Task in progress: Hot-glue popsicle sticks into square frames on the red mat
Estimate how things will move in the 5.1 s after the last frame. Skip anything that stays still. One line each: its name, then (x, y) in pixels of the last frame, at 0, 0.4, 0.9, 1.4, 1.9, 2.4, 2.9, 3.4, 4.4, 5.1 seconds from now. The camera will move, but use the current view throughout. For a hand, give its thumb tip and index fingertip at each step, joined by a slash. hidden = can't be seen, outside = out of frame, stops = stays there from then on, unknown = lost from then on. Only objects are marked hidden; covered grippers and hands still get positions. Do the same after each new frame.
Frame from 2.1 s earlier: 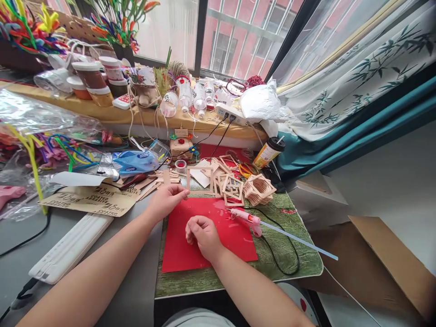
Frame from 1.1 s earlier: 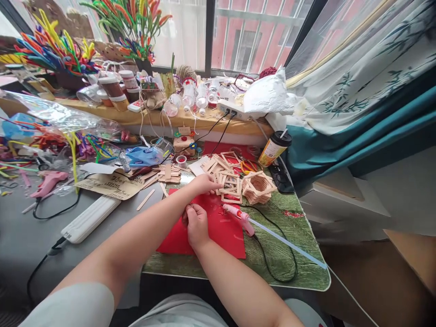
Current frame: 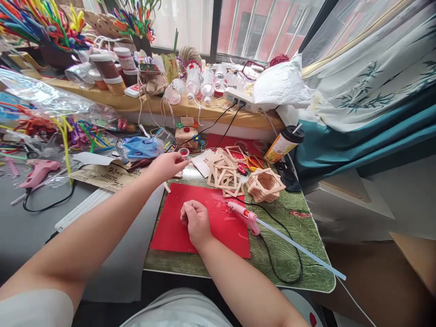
stack of square popsicle-stick frames: (225, 175) (225, 175) (225, 175) (225, 175) (225, 175) (225, 175) (231, 181) (231, 181) (212, 172) (191, 190)
pink hot glue gun with long glue stick: (245, 216) (245, 216) (245, 216) (245, 216) (245, 216) (245, 216) (245, 216) (245, 216) (247, 216) (255, 213)
loose popsicle stick: (147, 193) (147, 193) (147, 193) (146, 194) (198, 170) hidden hidden hidden hidden hidden
left hand: (189, 165)/(184, 168) (162, 187)/(171, 186) (154, 181)/(156, 182) (153, 193)/(147, 194) (201, 172)/(196, 165) (222, 163)/(210, 159) (224, 171)/(216, 167) (231, 180)/(224, 171) (207, 170)/(205, 166) (185, 188)/(186, 181)
right hand: (187, 203)/(185, 216) (186, 203)/(184, 213) (187, 202)/(186, 211) (187, 202)/(185, 212) (184, 206)/(184, 217) (186, 205)/(186, 216) (187, 205)/(186, 214) (172, 226)/(174, 225) (258, 232)/(253, 224) (268, 226)/(262, 217)

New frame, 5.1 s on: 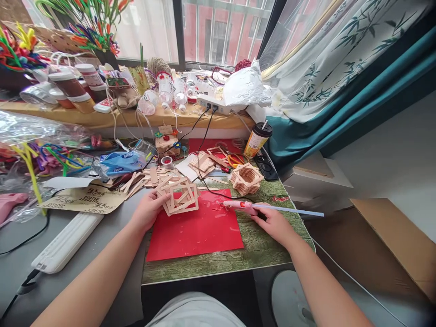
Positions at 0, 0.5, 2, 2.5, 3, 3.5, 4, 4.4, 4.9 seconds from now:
stack of square popsicle-stick frames: (178, 196) (179, 198) (187, 203) (185, 203) (187, 202) (186, 202) (186, 204) stops
left hand: (172, 195)/(173, 189) (171, 198)/(171, 190) (184, 216)/(179, 201) (182, 214)/(170, 191) (180, 213)/(172, 191) (180, 213)/(174, 192) (179, 210)/(177, 195) (175, 211)/(175, 191) (171, 212)/(174, 189)
right hand: (254, 215)/(248, 209) (261, 229)/(260, 230) (190, 206)/(199, 186) (191, 208)/(196, 187) (192, 206)/(197, 186) (189, 210)/(193, 190) (194, 203)/(192, 208) (194, 205)/(191, 217) (198, 201)/(192, 209)

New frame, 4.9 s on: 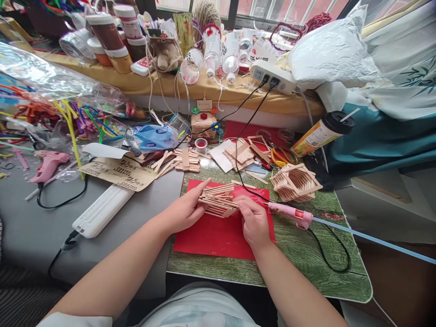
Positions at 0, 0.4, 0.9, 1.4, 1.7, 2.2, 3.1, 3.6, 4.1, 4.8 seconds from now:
left hand: (204, 204)/(209, 178) (204, 203)/(207, 177) (206, 201)/(212, 181) (205, 201)/(207, 177) (207, 201)/(209, 178) (206, 202)/(209, 179) (208, 204)/(211, 180) (205, 204)/(214, 186) (206, 202)/(220, 192) (206, 200)/(212, 195)
right hand: (239, 201)/(230, 209) (231, 207)/(226, 218) (227, 209)/(222, 215) (222, 212)/(217, 217) (225, 211)/(217, 217) (222, 213)/(212, 221) (220, 218)/(212, 229) (214, 224)/(213, 225) (219, 220)/(229, 204) (219, 216)/(234, 186)

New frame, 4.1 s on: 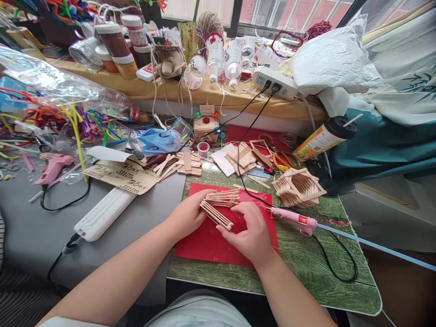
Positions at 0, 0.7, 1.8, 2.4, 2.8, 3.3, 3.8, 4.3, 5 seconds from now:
stack of square popsicle-stick frames: (219, 206) (220, 204) (217, 208) (216, 210) (215, 210) (215, 210) (215, 211) (213, 213) (215, 216)
left hand: (208, 206)/(222, 196) (207, 204)/(214, 200) (207, 205)/(213, 185) (205, 205)/(214, 190) (206, 204)/(211, 181) (205, 204)/(210, 179) (205, 206)/(210, 180) (204, 206)/(212, 184) (206, 207)/(216, 194)
right hand: (221, 225)/(231, 209) (221, 221)/(236, 191) (236, 207)/(231, 205) (232, 212)/(227, 208) (231, 212)/(228, 208) (230, 214)/(227, 210) (231, 215)/(226, 210) (227, 218)/(224, 213) (229, 216)/(222, 211)

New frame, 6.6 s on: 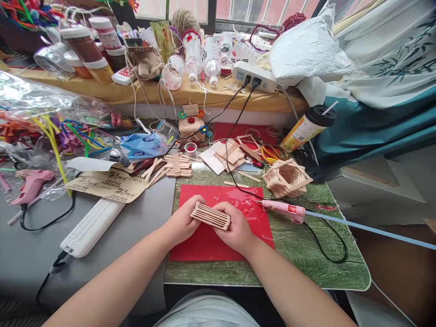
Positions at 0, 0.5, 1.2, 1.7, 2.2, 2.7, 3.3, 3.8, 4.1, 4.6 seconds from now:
left hand: (202, 213)/(204, 211) (209, 222)/(210, 202) (202, 193)/(200, 216) (198, 194)/(200, 216) (202, 194)/(207, 207) (199, 203)/(207, 210) (198, 199)/(207, 211) (202, 196)/(210, 207) stops
right hand: (215, 226)/(211, 215) (217, 222)/(215, 213) (219, 222)/(217, 211) (227, 213)/(216, 207) (231, 207)/(220, 212) (231, 208)/(220, 214) (232, 214)/(219, 215) (235, 212)/(221, 211) (233, 211)/(220, 210) (212, 230)/(217, 211)

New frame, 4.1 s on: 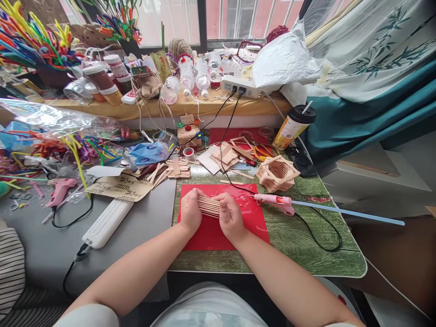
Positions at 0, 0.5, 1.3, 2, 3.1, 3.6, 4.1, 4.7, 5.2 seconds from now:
stack of square popsicle-stick frames: (209, 205) (210, 207) (201, 203) (194, 201) (195, 207) (195, 206) (195, 210) stops
left hand: (195, 189)/(204, 199) (195, 191)/(202, 201) (186, 184)/(193, 194) (184, 182)/(183, 195) (188, 181)/(187, 194) (187, 182)/(186, 195) (186, 182)/(186, 195) (187, 182)/(188, 195) (191, 182)/(190, 195)
right hand: (222, 202)/(213, 203) (205, 219)/(211, 204) (200, 224)/(207, 192) (199, 218)/(196, 208) (201, 230)/(203, 207) (198, 226)/(200, 207) (196, 231)/(198, 210) (198, 227)/(199, 213) (205, 218)/(202, 221)

